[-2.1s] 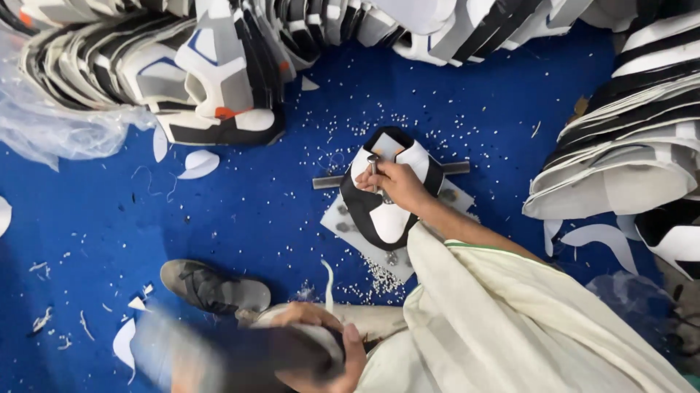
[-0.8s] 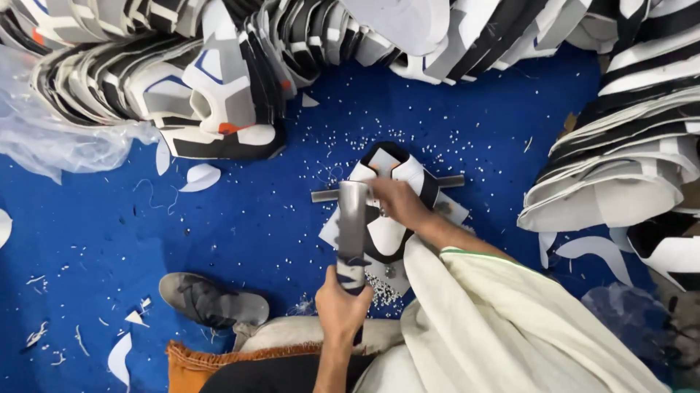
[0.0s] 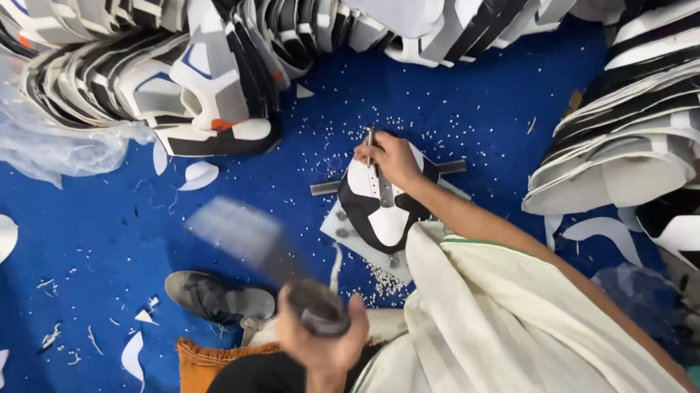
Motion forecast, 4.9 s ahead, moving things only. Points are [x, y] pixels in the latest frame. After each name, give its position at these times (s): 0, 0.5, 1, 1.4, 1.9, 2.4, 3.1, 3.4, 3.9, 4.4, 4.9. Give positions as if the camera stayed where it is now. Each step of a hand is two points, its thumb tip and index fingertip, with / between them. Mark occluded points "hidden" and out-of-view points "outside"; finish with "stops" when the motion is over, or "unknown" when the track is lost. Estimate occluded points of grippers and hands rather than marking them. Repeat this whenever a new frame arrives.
flat metal striking bar with taped handle: [273, 262] [339, 264] [349, 297] [349, 297] [349, 297] [349, 297] [349, 297] [353, 285] [341, 289] [381, 240] [297, 351]
small steel hole punch: [370, 145] [423, 147] [450, 165] [491, 164] [470, 161] [440, 156] [415, 167] [407, 171] [394, 184] [395, 179] [397, 175]
black and white shoe upper: [386, 194] [390, 196] [391, 195] [62, 328] stops
grey and white shoe upper with blue stripes: [211, 74] [211, 74] [211, 74] [211, 74] [334, 207] [385, 166] [389, 197] stops
left hand: [358, 296]/[327, 294] [358, 324]/[324, 302] [364, 205]/[335, 204] [257, 139]/[192, 144] [361, 272]/[355, 250] [355, 160]/[352, 146] [395, 265]/[395, 244] [371, 317]/[347, 271] [361, 351]/[326, 312] [388, 292]/[366, 280] [378, 324]/[355, 319]
right hand: [365, 149]/[363, 151] [424, 142]/[419, 145] [449, 171]/[438, 165] [476, 171]/[466, 165] [425, 190]/[402, 196] [418, 178]/[413, 143] [428, 231]/[408, 222] [403, 180]/[402, 181] [393, 192]/[390, 193] [396, 207]/[389, 197] [396, 183]/[391, 185]

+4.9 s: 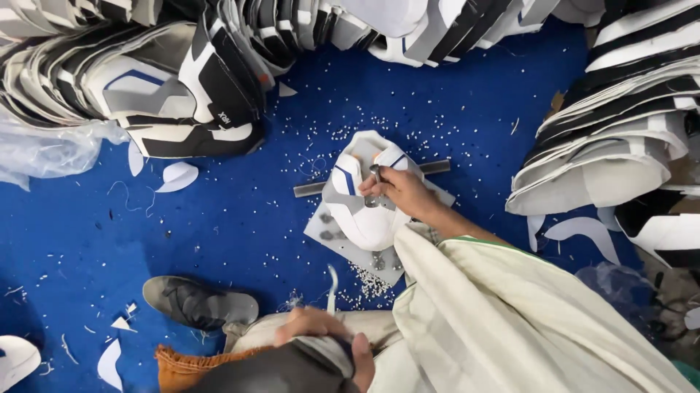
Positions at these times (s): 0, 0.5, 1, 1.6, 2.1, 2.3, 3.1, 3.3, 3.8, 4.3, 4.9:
flat metal striking bar with taped handle: [273, 371] [305, 274] [325, 255] [281, 295] [328, 231] [246, 321] [286, 290] outside [306, 264] [345, 242] [330, 237]
small steel hole punch: [376, 176] [380, 167] [377, 164] [375, 155] [385, 145] [388, 142] [350, 184] [353, 184] [353, 180] [351, 183] [348, 187]
left hand: [361, 334]/[335, 330] [367, 304]/[337, 293] [368, 293]/[343, 286] [356, 301]/[305, 283] [365, 282]/[342, 275] [365, 312]/[321, 299] [347, 328]/[315, 320] [331, 354]/[291, 357] [349, 305]/[326, 301] [358, 292]/[333, 279] [353, 288]/[334, 279]
right hand: [376, 184]/[371, 186] [375, 171]/[369, 172] [373, 164]/[366, 166] [371, 156]/[364, 153] [384, 140]/[379, 145] [383, 149]/[377, 148] [350, 196]/[348, 198] [353, 192]/[350, 195] [347, 181]/[343, 186] [364, 211]/[355, 204] [355, 192]/[344, 187]

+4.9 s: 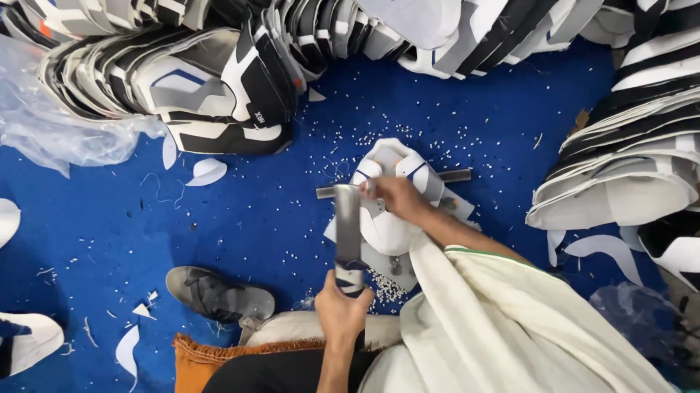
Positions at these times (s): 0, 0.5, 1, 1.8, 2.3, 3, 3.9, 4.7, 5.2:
flat metal striking bar with taped handle: [348, 235] [354, 228] [336, 275] [352, 254] [366, 293] stops
small steel hole punch: [367, 188] [375, 185] [374, 191] [397, 158] [463, 168] [485, 194] [453, 200] [442, 137] [423, 168]
grey and white shoe upper with blue stripes: [392, 198] [394, 197] [388, 205] [82, 224] stops
black and white shoe upper: [256, 81] [256, 81] [256, 81] [256, 81] [256, 81] [256, 81] [293, 195] [405, 130] [399, 189]
left hand: [367, 287]/[348, 276] [368, 277]/[349, 266] [368, 278]/[347, 267] [366, 301]/[343, 287] [348, 240]/[325, 227] [365, 214]/[341, 188] [302, 249]/[281, 234] [369, 163]/[375, 145] [383, 260]/[402, 238]
right hand: [373, 193]/[363, 188] [381, 189]/[365, 176] [371, 190]/[363, 183] [394, 162]/[384, 163] [456, 170]/[448, 163] [471, 196]/[468, 188] [441, 203]/[424, 213] [437, 144]/[420, 110] [435, 230]/[419, 215]

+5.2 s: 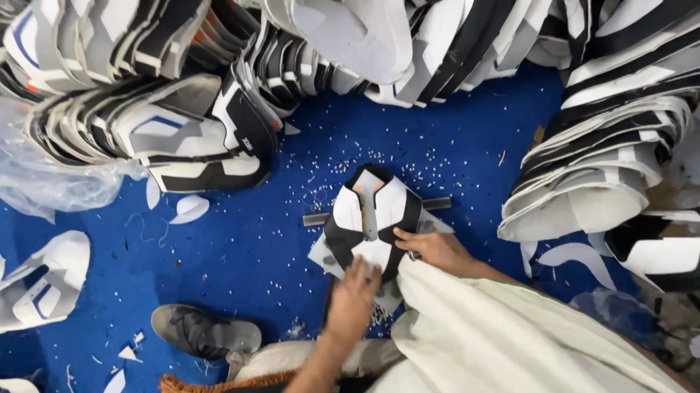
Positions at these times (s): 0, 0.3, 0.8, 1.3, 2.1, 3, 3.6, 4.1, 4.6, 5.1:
flat metal striking bar with taped handle: [329, 311] [340, 306] [323, 320] [365, 272] [357, 265] [329, 333] [354, 278] [316, 343] [292, 294] [339, 273]
small steel hole punch: [393, 198] [387, 213] [374, 221] [377, 222] [381, 224] [375, 214] [372, 216] [382, 203] [355, 220] [354, 214]
black and white shoe upper: [372, 221] [374, 225] [372, 227] [376, 223] [375, 222] [371, 236] [374, 231] [369, 238] [374, 229] [375, 225]
left hand: [365, 290]/[382, 267] [360, 333]/[352, 300] [347, 384]/[316, 343] [372, 325]/[352, 312] [373, 323]/[349, 304] [359, 314]/[343, 313] [374, 307]/[347, 286] [364, 303]/[349, 304] [338, 330]/[309, 332] [348, 315]/[329, 310]
right hand: [414, 255]/[398, 242] [381, 224]/[376, 221] [374, 230]/[369, 231] [379, 239]/[369, 229] [378, 228]/[369, 223] [370, 222]/[363, 219] [379, 216]/[372, 208] [373, 205]/[369, 203] [351, 226]/[348, 226] [359, 245]/[349, 239]

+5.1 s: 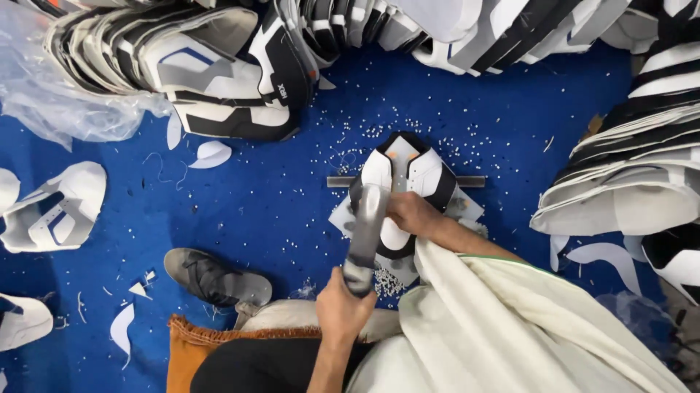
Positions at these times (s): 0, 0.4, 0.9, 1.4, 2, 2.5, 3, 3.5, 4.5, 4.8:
flat metal striking bar with taped handle: [365, 238] [264, 332] [312, 263] [317, 254] [308, 260] [340, 235] [366, 218] [366, 291] stops
small steel hole punch: [382, 181] [382, 176] [384, 172] [378, 168] [385, 158] [391, 144] [381, 170] [491, 159] [454, 177] [461, 162]
black and white shoe upper: [279, 66] [279, 66] [279, 66] [279, 66] [279, 66] [279, 66] [279, 66] [279, 66] [294, 140] [414, 190]
left hand: [366, 282]/[348, 274] [360, 305]/[319, 289] [367, 307]/[325, 289] [362, 299]/[330, 292] [365, 297]/[331, 294] [370, 283]/[348, 280] [372, 267]/[351, 257] [348, 251]/[318, 246] [304, 187]/[292, 175] [385, 266]/[378, 249]
right hand: [382, 213]/[373, 206] [373, 184]/[369, 183] [376, 175]/[372, 178] [372, 170]/[368, 173] [381, 159]/[376, 161] [386, 142]/[378, 149] [384, 175]/[376, 162] [478, 164]/[470, 151] [442, 184]/[430, 185] [461, 189]/[430, 202]

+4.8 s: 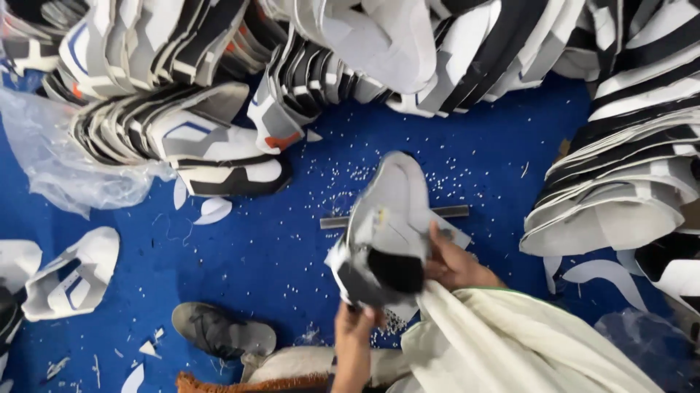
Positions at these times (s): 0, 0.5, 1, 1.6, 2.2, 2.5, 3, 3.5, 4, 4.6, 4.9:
flat metal striking bar with taped handle: [348, 338] [348, 338] [348, 338] [349, 339] [248, 355] [353, 289] [319, 388] [313, 376] [326, 354] [318, 384] [361, 269]
small steel hole punch: [429, 202] [431, 173] [407, 197] [384, 221] [384, 243] [394, 232] [386, 236] [390, 215] [389, 207] [390, 205] [405, 194]
black and white shoe upper: [383, 235] [372, 191] [386, 235] [381, 233] [378, 240] stops
left hand: [373, 309]/[366, 293] [339, 179]/[334, 166] [369, 289]/[382, 267] [370, 388]/[334, 334] [343, 385]/[302, 354] [379, 342]/[358, 325] [369, 349]/[355, 340] [368, 333]/[339, 328] [379, 321]/[356, 311] [369, 334]/[349, 329] [382, 316]/[359, 302]
right hand: [434, 227]/[408, 242] [401, 190]/[396, 163] [420, 280]/[403, 251] [380, 229]/[380, 232] [381, 249]/[370, 241] [385, 239]/[383, 233] [384, 237]/[375, 235] [381, 222]/[374, 221] [385, 214]/[380, 214] [389, 205]/[384, 209] [398, 199]/[394, 205]

